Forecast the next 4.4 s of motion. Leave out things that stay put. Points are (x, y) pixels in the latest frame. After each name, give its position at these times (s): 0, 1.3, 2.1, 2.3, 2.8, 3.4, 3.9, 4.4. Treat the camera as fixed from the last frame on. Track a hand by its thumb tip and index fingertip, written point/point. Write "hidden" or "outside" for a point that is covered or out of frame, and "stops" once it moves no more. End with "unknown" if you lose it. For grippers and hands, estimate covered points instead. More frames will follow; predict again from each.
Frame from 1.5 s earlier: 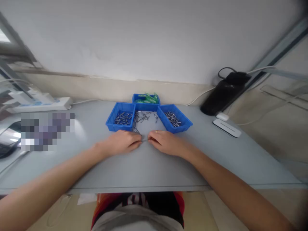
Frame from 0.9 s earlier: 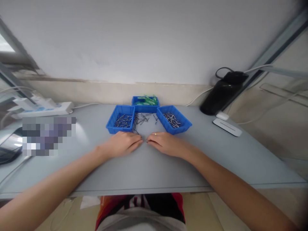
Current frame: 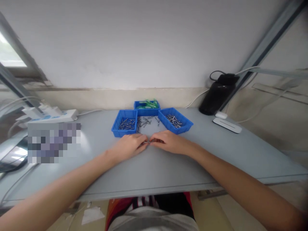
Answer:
small metal screw: (157, 121) (157, 121) (157, 121) (157, 121) (157, 121) (154, 128) (151, 132) (146, 142)
left hand: (147, 145)/(145, 145) (150, 146)/(150, 146) (146, 140)/(141, 144) (145, 139)/(139, 144) (144, 142)/(140, 145) (145, 145)/(139, 149) (144, 144)/(141, 144) (144, 144)/(144, 145)
right hand: (151, 144)/(150, 145) (152, 144)/(154, 147) (154, 141)/(150, 138) (153, 145)/(153, 146) (174, 117)/(174, 122) (148, 137)/(147, 127) (155, 136)/(151, 140) (154, 143)/(150, 146)

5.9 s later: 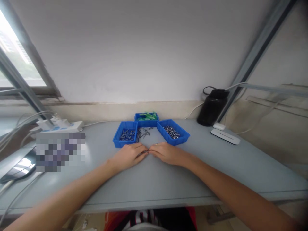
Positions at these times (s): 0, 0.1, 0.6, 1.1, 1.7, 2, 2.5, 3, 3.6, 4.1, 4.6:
right hand: (149, 152)/(151, 157) (149, 152)/(151, 157) (150, 156)/(148, 155) (151, 151)/(154, 157) (151, 150)/(151, 151) (151, 151)/(152, 156) (150, 155)/(149, 157) (153, 154)/(152, 156) (152, 151)/(154, 155) (154, 155)/(155, 156) (152, 151)/(152, 156)

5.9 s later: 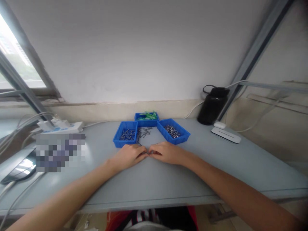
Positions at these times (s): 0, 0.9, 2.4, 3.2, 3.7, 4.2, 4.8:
right hand: (152, 155)/(150, 156) (152, 152)/(153, 156) (151, 149)/(156, 154) (152, 150)/(154, 155) (152, 150)/(154, 154) stops

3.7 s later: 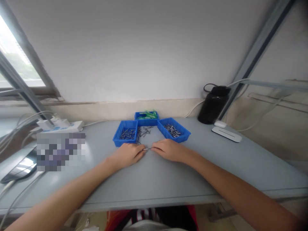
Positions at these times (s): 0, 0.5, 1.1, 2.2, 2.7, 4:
right hand: (152, 149)/(153, 153) (151, 158)/(150, 154) (152, 153)/(151, 154) (152, 154)/(152, 155) (153, 151)/(153, 154) (154, 152)/(153, 154)

